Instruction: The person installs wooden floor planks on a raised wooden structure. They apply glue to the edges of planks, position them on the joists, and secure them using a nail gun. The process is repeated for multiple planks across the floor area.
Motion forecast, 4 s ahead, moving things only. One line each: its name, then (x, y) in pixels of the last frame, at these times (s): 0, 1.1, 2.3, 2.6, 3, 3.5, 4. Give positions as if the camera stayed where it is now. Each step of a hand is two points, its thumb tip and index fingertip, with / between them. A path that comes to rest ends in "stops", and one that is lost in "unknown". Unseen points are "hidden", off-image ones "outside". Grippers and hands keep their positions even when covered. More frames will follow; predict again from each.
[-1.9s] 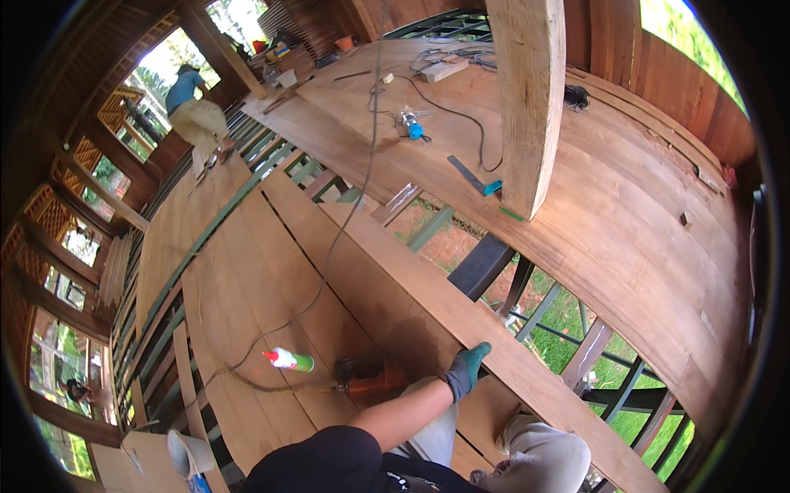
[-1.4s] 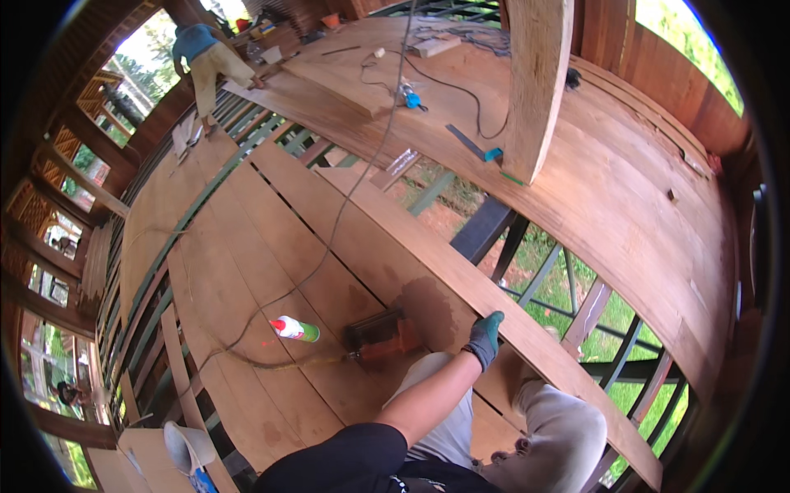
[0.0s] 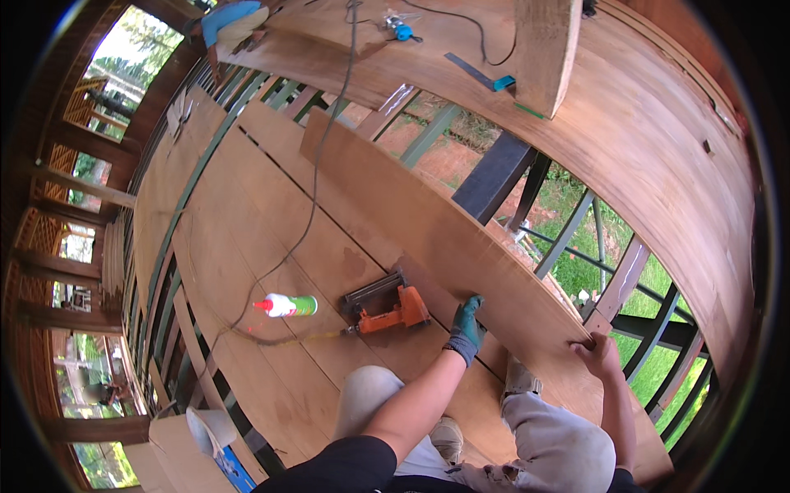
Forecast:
long wooden floor plank: (496, 286) (491, 263) (466, 235) (471, 236) (464, 245) (437, 253) (437, 253)
left hand: (478, 299)/(479, 294) (495, 301)/(486, 295) (349, 347)/(346, 348) (370, 370)/(329, 368) stops
right hand: (573, 350)/(588, 351) (571, 310)/(587, 317) (559, 282)/(570, 279) (557, 290)/(570, 286) (550, 304)/(568, 302) (529, 269)/(540, 253) (286, 329)/(283, 300)

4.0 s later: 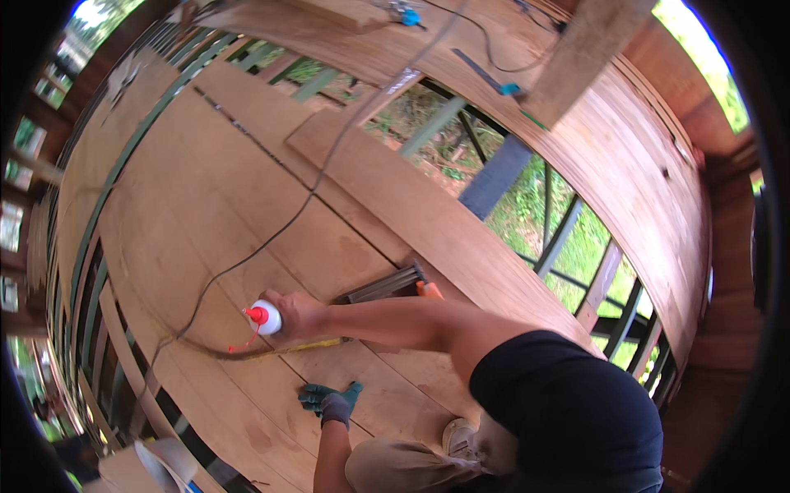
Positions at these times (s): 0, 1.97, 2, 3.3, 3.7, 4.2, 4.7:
green and white glue bottle with red nozzle: (269, 317) (573, 223) (574, 217) (370, 80) (372, 76) (365, 81) (367, 83)
left hand: (361, 384)/(304, 388) (344, 214)/(313, 216) (344, 205)/(312, 207) (359, 202)/(332, 199) stops
right hand: (275, 342)/(265, 303) (585, 227)/(564, 217) (588, 220)/(567, 210) (364, 74)/(376, 77) (367, 71)/(380, 70) (359, 76)/(369, 78) (361, 77)/(369, 79)

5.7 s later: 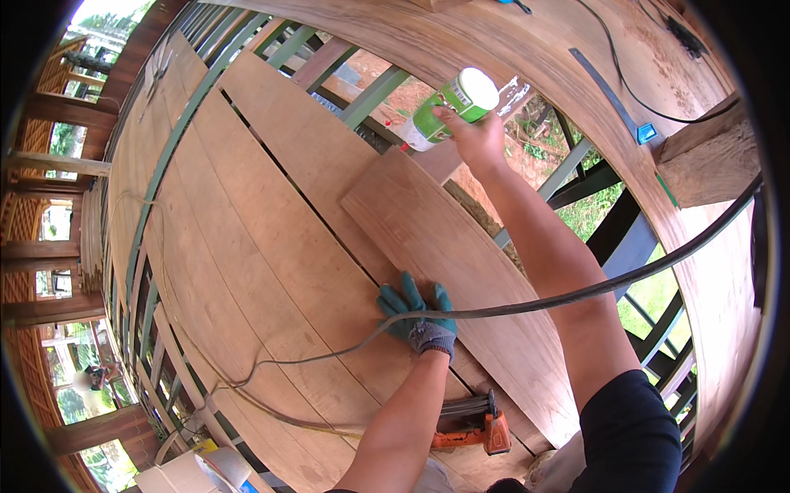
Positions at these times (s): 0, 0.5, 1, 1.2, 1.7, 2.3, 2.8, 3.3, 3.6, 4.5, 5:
green and white glue bottle with red nozzle: (449, 111) (458, 116) (474, 123) (470, 130) (480, 140) (501, 155) (529, 181) (562, 214) (571, 229) (612, 297) (632, 338)
right hand: (437, 109)/(452, 101) (448, 112)/(462, 105) (463, 120)/(474, 113) (462, 129)/(473, 123) (474, 137)/(482, 130) (492, 154)/(501, 143) (525, 180)/(530, 170) (558, 211)/(561, 200) (570, 230)/(572, 219) (615, 301)/(623, 279) (634, 345)/(645, 320)

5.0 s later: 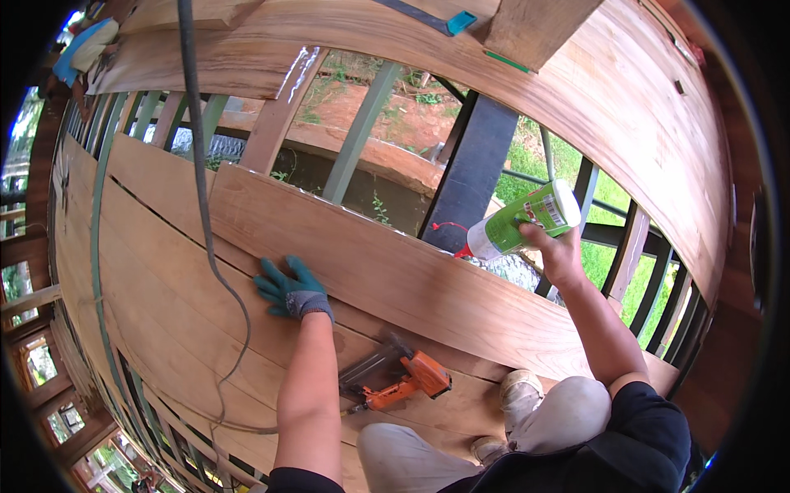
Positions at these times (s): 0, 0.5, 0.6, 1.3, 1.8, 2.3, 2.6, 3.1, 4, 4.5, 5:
green and white glue bottle with red nozzle: (521, 222) (573, 243) (588, 236) (500, 197) (509, 276) (536, 299) (556, 279) (544, 287) (552, 365) stops
left hand: (293, 256)/(263, 262) (294, 251)/(262, 256) (304, 252)/(276, 252) (397, 425)/(361, 429) (396, 423)/(367, 421) unknown
right hand: (522, 228)/(532, 197) (581, 251)/(594, 226) (592, 245)/(607, 217) (517, 193)/(481, 232) (491, 299)/(482, 284) (554, 331)/(544, 299) (545, 316)/(537, 299) (534, 322)/(523, 306) outside/(564, 482) outside (173, 391)/(214, 384)

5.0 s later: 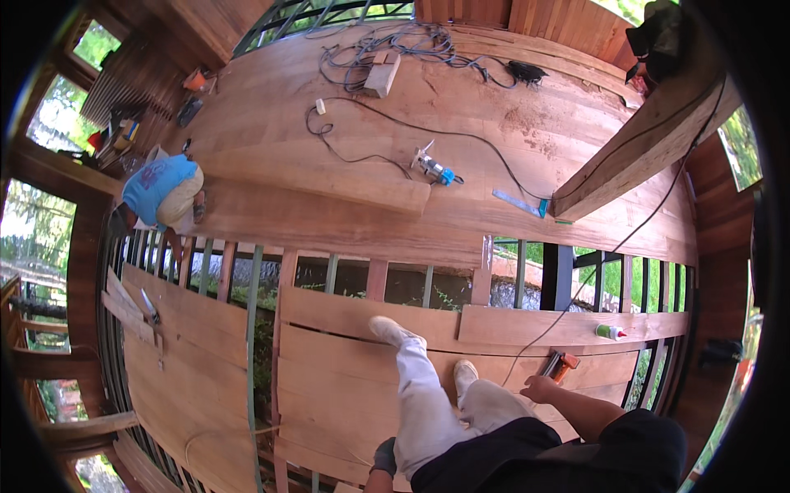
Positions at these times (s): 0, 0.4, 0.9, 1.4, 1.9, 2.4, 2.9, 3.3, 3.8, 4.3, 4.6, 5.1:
blue and silver corded trim router: (434, 169) (434, 169) (432, 168) (444, 167) (428, 160) (423, 155) (431, 156) (434, 153) (428, 161) (436, 166) stops
left hand: (400, 441)/(403, 440) (338, 349)/(343, 353) (400, 299)/(403, 297) (456, 267)/(456, 271) (445, 189)/(447, 194) (436, 186)/(435, 189) (439, 187)/(437, 189) (442, 254)/(439, 255) (427, 339)/(427, 346) (437, 322)/(437, 327) (434, 303)/(434, 309) (428, 414)/(427, 414)
right hand: (520, 394)/(527, 385) (503, 335)/(514, 328) (449, 197)/(458, 183) (453, 174)/(457, 176) (449, 173)/(450, 180) (443, 172)/(444, 177) (449, 175)/(450, 181) (452, 175)/(459, 164) (445, 179)/(450, 168) (479, 197)/(479, 185) (510, 198)/(509, 195) (402, 226)/(402, 224)

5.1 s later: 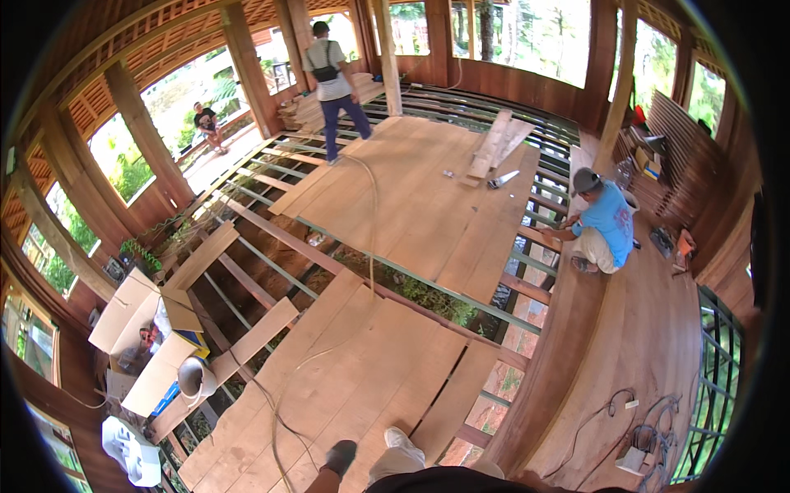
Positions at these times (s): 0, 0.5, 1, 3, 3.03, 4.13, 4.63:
left hand: (353, 451)/(353, 448) outside (390, 489)/(400, 488) outside outside outside outside
right hand: (509, 474)/(511, 473) (492, 381)/(495, 378) (313, 333)/(315, 333) outside outside outside outside

